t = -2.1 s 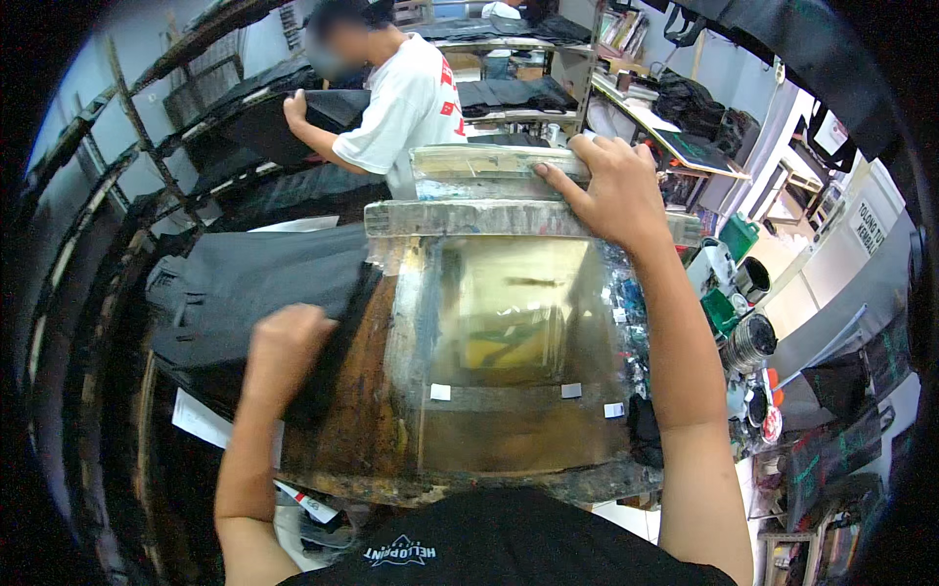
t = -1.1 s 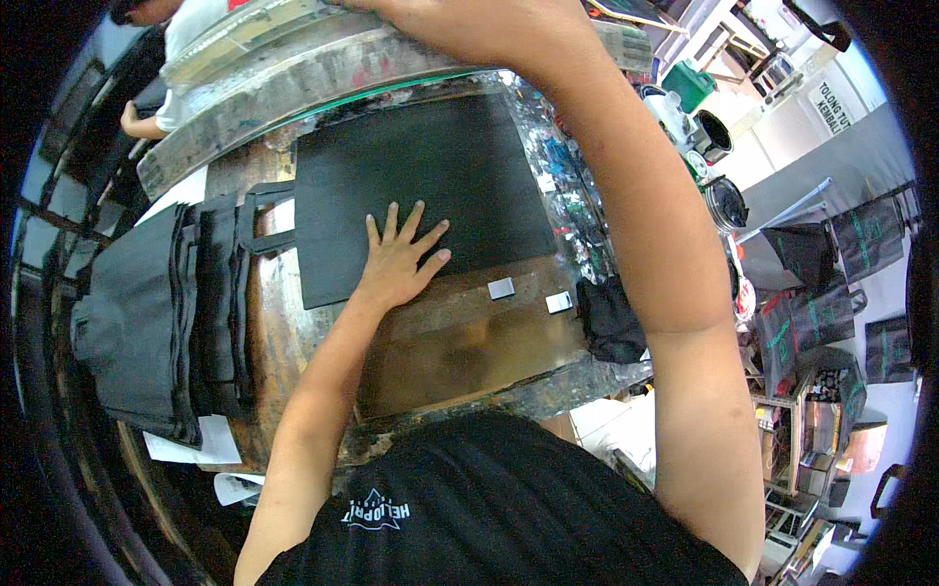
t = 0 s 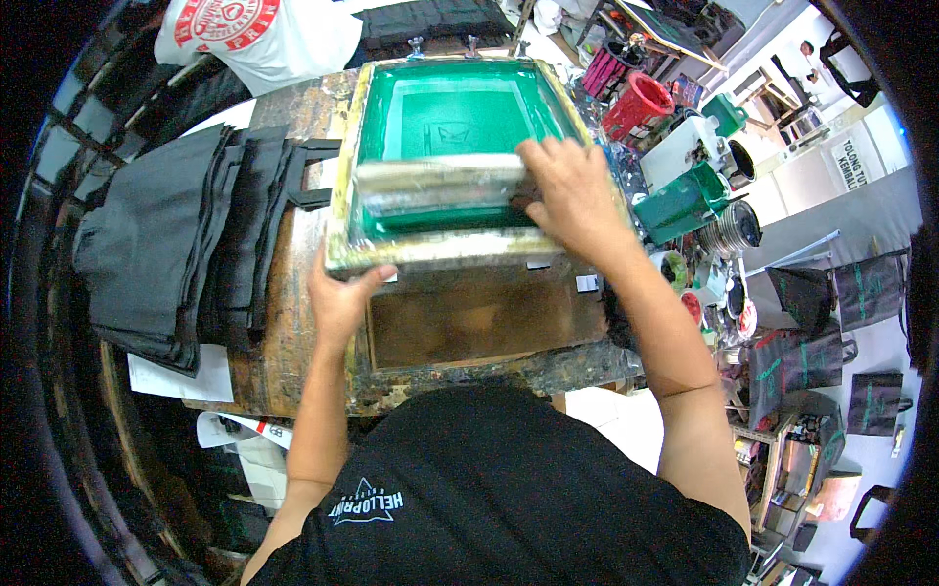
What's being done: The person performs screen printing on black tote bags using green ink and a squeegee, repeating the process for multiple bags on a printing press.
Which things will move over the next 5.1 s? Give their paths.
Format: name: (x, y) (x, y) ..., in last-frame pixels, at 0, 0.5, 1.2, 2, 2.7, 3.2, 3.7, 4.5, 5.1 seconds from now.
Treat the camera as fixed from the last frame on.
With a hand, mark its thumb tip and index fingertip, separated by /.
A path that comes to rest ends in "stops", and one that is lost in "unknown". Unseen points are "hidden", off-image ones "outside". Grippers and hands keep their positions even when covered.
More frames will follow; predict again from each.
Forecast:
wooden squeegee: (458, 188) (464, 222) (447, 98) (443, 80) (459, 114) (468, 220) (462, 258) (470, 31) outside
wooden printing screen with green ink: (458, 146) (465, 171) (469, 182) (470, 170) (470, 170) (470, 170) (472, 168) (481, 86) (466, 54)
black tote bag: (315, 171) (315, 171) (315, 171) (315, 171) (315, 171) (315, 171) (315, 171) (315, 171) (462, 166)
left hand: (392, 267)/(355, 230) (406, 299)/(346, 250) (409, 318)/(346, 264) (436, 117)/(401, 75) (447, 122)/(415, 113) (458, 234)/(421, 224) (405, 291)/(364, 256) (363, 187)/(295, 148) (357, 215)/(354, 191)
right hand: (531, 201)/(526, 156) (521, 244)/(520, 201) (494, 111)/(488, 78) (487, 81)/(478, 64) (496, 123)/(490, 104) (517, 220)/(509, 211) (514, 277)/(508, 243) (495, 20)/(558, 24) outside

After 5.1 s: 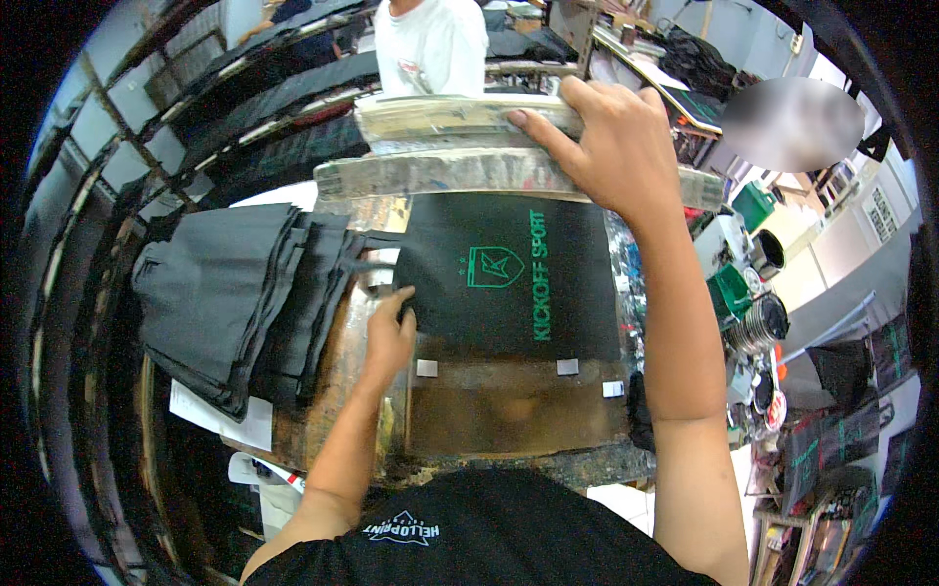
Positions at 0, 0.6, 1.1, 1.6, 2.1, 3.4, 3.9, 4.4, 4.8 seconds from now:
wooden squeegee: (484, 120) (472, 116) (504, 100) (498, 107) (480, 114) (430, 131) (443, 132) (455, 133) (464, 134)
wooden printing screen with green ink: (506, 176) (509, 165) (521, 157) (517, 153) (495, 164) (512, 167) (512, 171) (509, 165) (511, 163)
black tote bag: (506, 272) (314, 242) (287, 160) (287, 160) hidden hidden hidden hidden hidden
black tote bag: (208, 293) (208, 293) (208, 293) (218, 281) (412, 311) (510, 280) stops
left hand: (407, 310)/(407, 288) (205, 234)/(197, 220) (242, 362)/(224, 345) (239, 323)/(231, 324) (526, 360)/(511, 325) (538, 358)/(550, 326) unknown
right hand: (520, 119)/(574, 108) (527, 116)/(582, 113) (568, 104)/(598, 81) (555, 111)/(596, 99) (524, 110)/(578, 113) (526, 95)/(578, 117) (520, 94)/(581, 99) (515, 105)/(578, 116) (518, 101)/(577, 116)

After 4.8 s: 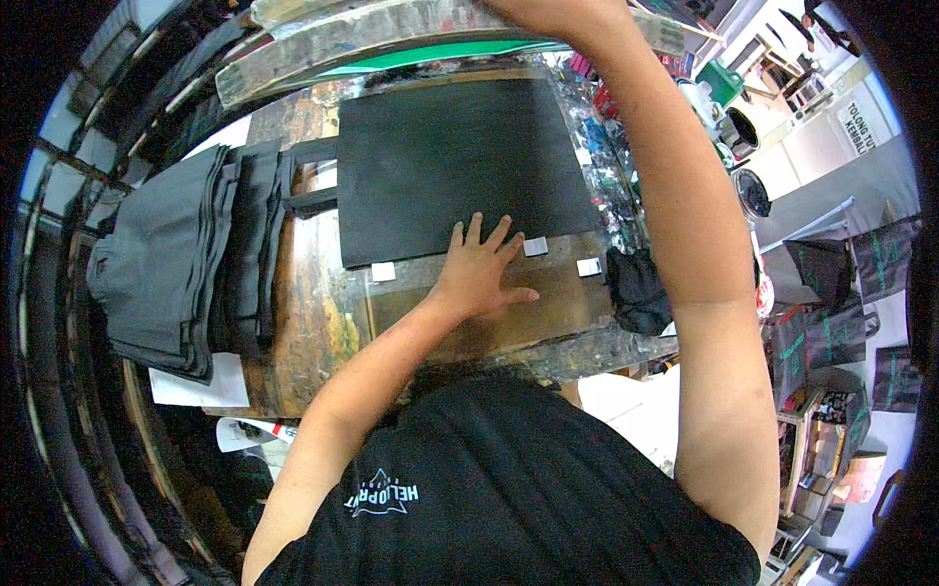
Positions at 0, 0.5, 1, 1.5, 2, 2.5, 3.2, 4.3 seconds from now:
wooden squeegee: (367, 6) (397, 8) (448, 185) (438, 181) (433, 72) (431, 59) (428, 88) (442, 123)
wooden printing screen with green ink: (433, 37) (430, 52) (452, 160) (455, 165) (460, 169) stops
black tote bag: (458, 168) (312, 177) stops
left hand: (534, 297)/(518, 233) (397, 174)/(371, 159) (402, 292)/(345, 255) (406, 308)/(345, 264) (405, 314)/(346, 274) (404, 312)/(357, 275) (403, 296)/(345, 255) (427, 131)/(393, 129)
right hand: outside outside (512, 203)/(507, 161) (502, 190)/(486, 151) (471, 81)/(459, 49) (475, 69)/(470, 41) (467, 78)/(451, 54) (488, 127)/(478, 104)

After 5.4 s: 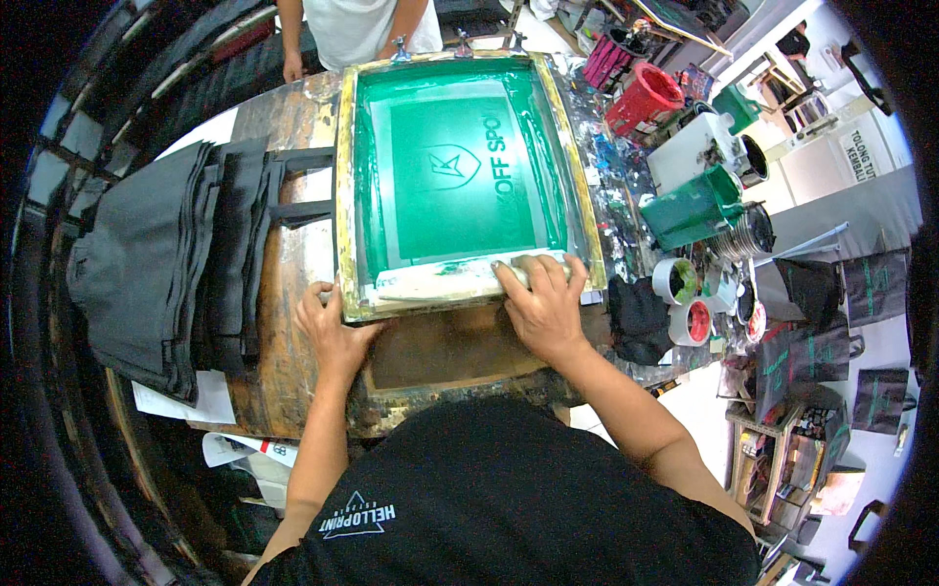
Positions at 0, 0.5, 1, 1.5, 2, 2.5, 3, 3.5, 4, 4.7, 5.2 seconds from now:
wooden squeegee: (462, 278) (455, 220) outside outside outside outside (420, 7) (421, 7) (426, 1) (431, 1) outside
wooden printing screen with green ink: (462, 176) (459, 146) (459, 63) (471, 38) (448, 44) (446, 52) (449, 78) (449, 76) (449, 67) (429, 62) (431, 49)
black tote bag: (304, 186) (304, 186) (304, 186) (449, 171) (262, 212) (111, 217) (111, 217) (111, 217) hidden hidden hidden
left hand: (385, 323)/(342, 282) (364, 283)/(293, 240) (364, 256)/(310, 217) (305, 217)/(304, 193) (99, 232)/(103, 215) unknown
right hand: (512, 295)/(499, 266) (517, 230)/(517, 180) outside outside outside outside outside outside outside outside outside

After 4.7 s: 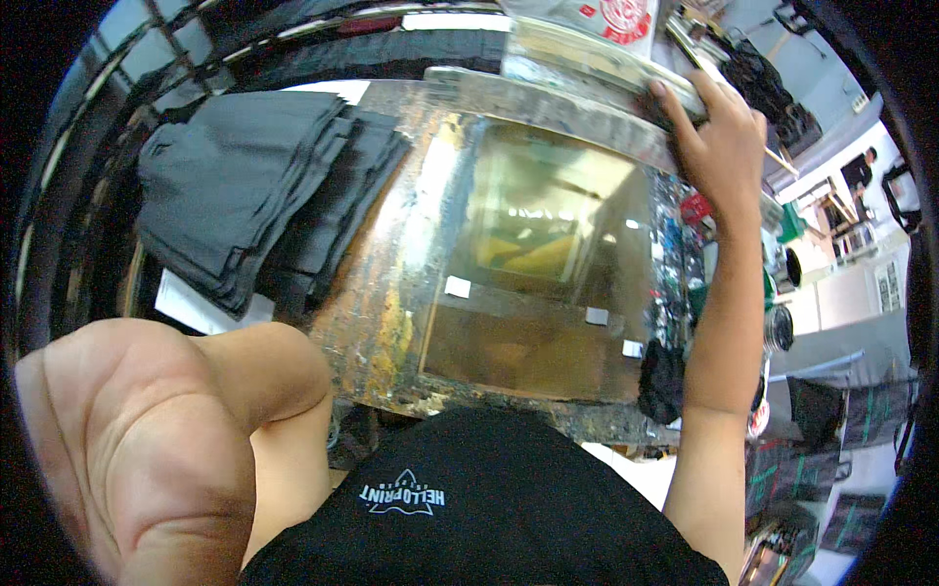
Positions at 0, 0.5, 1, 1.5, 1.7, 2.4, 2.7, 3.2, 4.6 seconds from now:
wooden squeegee: (599, 70) (607, 60) (591, 46) (594, 42) (591, 51) (570, 33) (566, 56) (560, 91) (551, 231)
wooden printing screen with green ink: (580, 114) (589, 108) (580, 102) (578, 94) (587, 103) (578, 92) (564, 94) (568, 125) (547, 211)
black tote bag: (235, 183) (235, 183) (229, 163) (444, 207) (462, 211) (523, 219) (546, 222) (414, 171) (414, 171)
right hand: (653, 91)/(688, 89) (665, 80)/(695, 70) (656, 67)/(686, 68) (643, 43)/(670, 64) (642, 46)/(672, 76) (643, 28)/(685, 85) (650, 35)/(680, 63) (633, 78)/(665, 95) (596, 270)/(608, 225)

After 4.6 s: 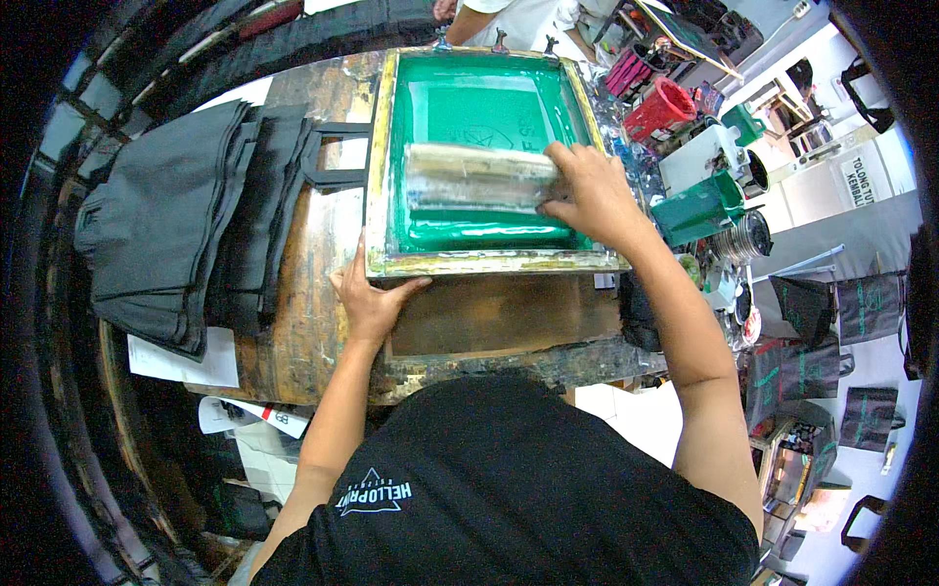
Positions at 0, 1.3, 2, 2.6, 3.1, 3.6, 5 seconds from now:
wooden squeegee: (491, 179) (464, 57) (477, 72) (485, 179) (490, 235) (486, 256) outside
wooden printing screen with green ink: (484, 158) (493, 161) (493, 161) (493, 161) (493, 161) (491, 166) (497, 23)
black tote bag: (337, 155) (337, 155) (337, 155) (337, 155) (337, 155) (337, 155) (486, 167)
left hand: (424, 283)/(363, 231) (414, 250)/(361, 186) (471, 78)/(435, 67) (477, 191)/(439, 179) (480, 260)/(447, 226) (406, 299)/(367, 261) (389, 228)/(383, 199)
right hand: (549, 209)/(552, 160) (508, 68)/(501, 39) (513, 75)/(504, 61) (535, 192)/(523, 169) (541, 248)/(526, 222) (530, 275)/(518, 249) outside

